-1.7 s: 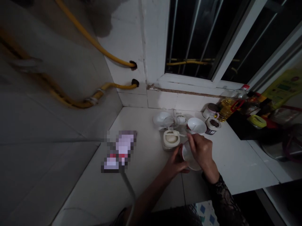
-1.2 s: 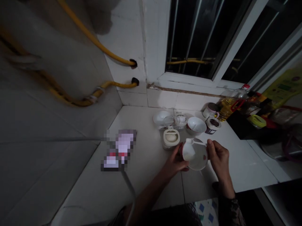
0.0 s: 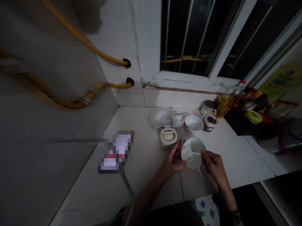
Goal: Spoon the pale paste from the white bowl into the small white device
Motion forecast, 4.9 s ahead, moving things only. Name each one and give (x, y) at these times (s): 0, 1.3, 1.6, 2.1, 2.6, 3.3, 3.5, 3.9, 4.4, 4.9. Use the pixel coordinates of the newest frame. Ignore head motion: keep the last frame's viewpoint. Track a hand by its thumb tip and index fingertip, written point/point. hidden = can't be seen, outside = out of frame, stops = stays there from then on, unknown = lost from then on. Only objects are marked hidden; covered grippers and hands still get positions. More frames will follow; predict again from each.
small white plastic spoon: (194, 153) (182, 134) (180, 135) (202, 148) (197, 150) (192, 160) (206, 149) (190, 160) (198, 154) (194, 163)
right hand: (201, 150)/(205, 164) (188, 136)/(189, 144) (188, 137)/(188, 143) (209, 152)/(210, 158) (204, 151)/(205, 162) (201, 160)/(202, 167) (211, 155)/(212, 163) (197, 160)/(197, 165) (206, 163)/(204, 168) (204, 168)/(205, 178)

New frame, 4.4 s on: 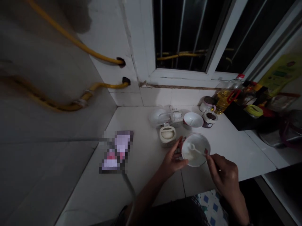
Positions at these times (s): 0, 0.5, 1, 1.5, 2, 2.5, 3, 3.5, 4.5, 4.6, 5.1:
white bowl with red pattern: (196, 150) (195, 149) (195, 149) (194, 149) (194, 150) (192, 150) (188, 150) (194, 150) (192, 148) stops
small white plastic spoon: (197, 151) (193, 160) (200, 153) (198, 153) (199, 151) (188, 134) (180, 134) (202, 152) (195, 149) (195, 149) (183, 132)
left hand: (189, 162)/(181, 138) (189, 161)/(180, 137) (188, 161)/(180, 137) (188, 161)/(180, 138) (188, 159)/(180, 140) (188, 157)/(178, 139) (186, 157)/(179, 139) (188, 162)/(181, 138) (187, 157)/(179, 139) stops
right hand: (205, 159)/(203, 164) (203, 164)/(205, 174) (210, 159)/(210, 166) (207, 153)/(211, 168) (210, 151)/(211, 166) (198, 134)/(200, 149) (187, 137)/(188, 144) (206, 153)/(213, 164) (205, 148)/(208, 162) (206, 147)/(208, 162) (191, 132)/(194, 145)

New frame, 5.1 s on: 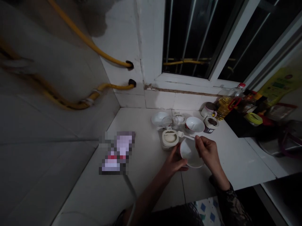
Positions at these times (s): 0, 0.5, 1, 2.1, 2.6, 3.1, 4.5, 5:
white bowl with red pattern: (192, 153) (191, 154) (197, 155) (195, 153) (194, 154) (188, 155) (198, 157) (199, 157)
small white plastic spoon: (186, 136) (184, 140) (206, 155) (198, 156) (198, 151) (178, 137) (201, 152) (198, 161)
left hand: (189, 160)/(179, 143) (189, 161)/(181, 143) (191, 167)/(184, 143) (190, 163)/(180, 143) (190, 162)/(180, 143) (190, 162)/(181, 143) (191, 169)/(185, 143) (191, 169)/(185, 143)
right hand: (195, 137)/(197, 150) (193, 142)/(194, 150) (214, 159)/(217, 168) (208, 157)/(209, 173) (208, 152)/(209, 166) (185, 138)/(186, 147) (208, 159)/(210, 164) (207, 163)/(208, 167)

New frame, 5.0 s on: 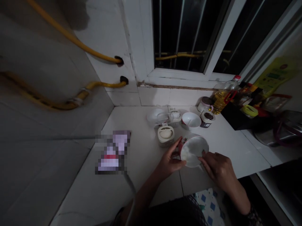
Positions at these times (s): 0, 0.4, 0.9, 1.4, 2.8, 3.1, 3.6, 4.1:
small white plastic spoon: (193, 155) (191, 158) (194, 152) (193, 141) (170, 131) (168, 131) (172, 132) (194, 141)
right hand: (202, 156)/(203, 161) (200, 161)/(204, 177) (205, 154)/(206, 169) (202, 142)/(204, 157) (174, 128)/(183, 134) (172, 130)/(179, 136) (175, 132)/(181, 136) (202, 141)/(209, 152)

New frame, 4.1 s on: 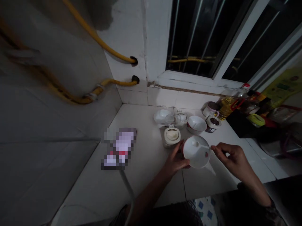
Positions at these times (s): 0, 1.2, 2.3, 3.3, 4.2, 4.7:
small white plastic spoon: (202, 146) (201, 156) (197, 167) (206, 155) (203, 158) (198, 142)
right hand: (211, 147)/(216, 158) (210, 160)/(215, 169) (206, 172)/(206, 185) (213, 164)/(216, 177) (214, 160)/(216, 178) (207, 143)/(209, 160)

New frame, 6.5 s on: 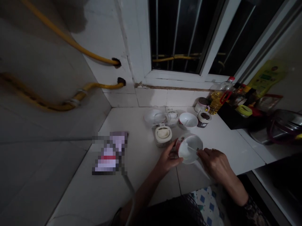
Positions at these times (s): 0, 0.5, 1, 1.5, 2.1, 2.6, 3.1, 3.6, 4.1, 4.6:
white bowl with red pattern: (190, 149) (190, 148) (189, 147) (189, 147) (189, 147) (189, 147) (186, 147) (178, 145) (188, 147) (191, 149)
small white plastic spoon: (192, 149) (195, 152) (188, 161) (196, 152) (186, 158) (190, 150) (180, 134) (171, 135) (196, 144) (189, 156)
left hand: (184, 159)/(178, 139) (185, 160)/(178, 138) (183, 158)/(176, 137) (183, 157)/(176, 137) (184, 158)/(177, 138) (183, 155)/(177, 141) (183, 153)/(178, 142) (182, 153)/(177, 142) (182, 155)/(176, 139) (183, 159)/(179, 138)
right hand: (200, 154)/(199, 157) (203, 158)/(203, 164) (196, 165)/(196, 172) (203, 162)/(203, 169) (190, 160)/(192, 172) (198, 156)/(199, 169) (186, 139)/(191, 151) (177, 141)/(179, 145) (204, 150)/(206, 156) (194, 158)/(197, 163)

